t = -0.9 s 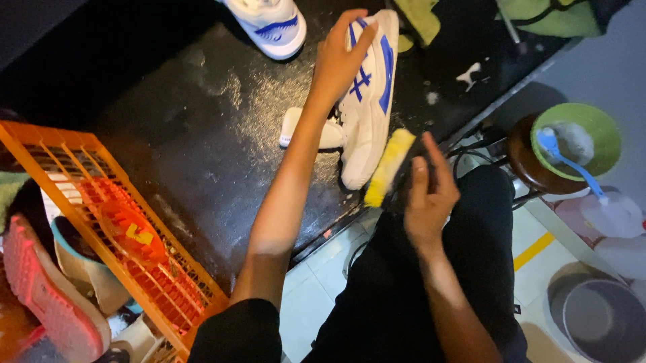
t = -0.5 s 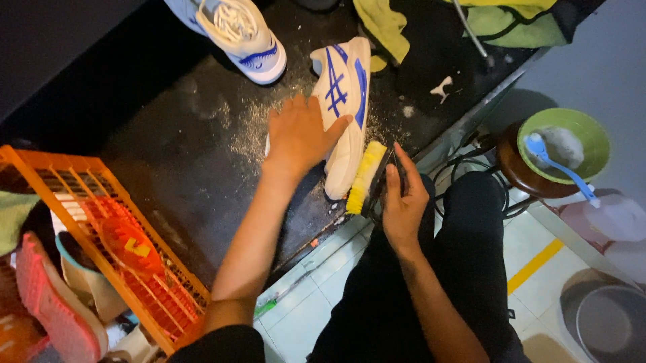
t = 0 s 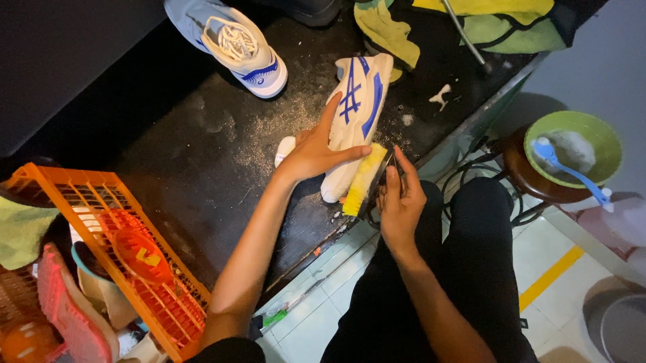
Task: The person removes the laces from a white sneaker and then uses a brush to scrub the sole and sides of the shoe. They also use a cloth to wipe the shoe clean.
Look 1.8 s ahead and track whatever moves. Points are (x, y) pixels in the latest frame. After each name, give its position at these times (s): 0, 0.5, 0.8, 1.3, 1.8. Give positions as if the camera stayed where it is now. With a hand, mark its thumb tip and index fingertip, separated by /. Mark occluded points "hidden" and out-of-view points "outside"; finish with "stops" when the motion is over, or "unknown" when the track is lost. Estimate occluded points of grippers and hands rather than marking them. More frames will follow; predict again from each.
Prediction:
white and blue sneaker without laces: (356, 123) (341, 111) (333, 109) (327, 111) (325, 112)
black scrub brush with yellow bristles: (369, 180) (347, 161) (315, 158) (312, 159) (344, 105)
left hand: (373, 152)/(335, 91) (339, 122)/(331, 83) (318, 117)/(325, 83) (308, 115)/(321, 87) (309, 116)/(317, 83)
right hand: (393, 170)/(396, 148) (334, 160)/(351, 129) (308, 176)/(296, 157) (302, 174)/(297, 157) (339, 117)/(344, 98)

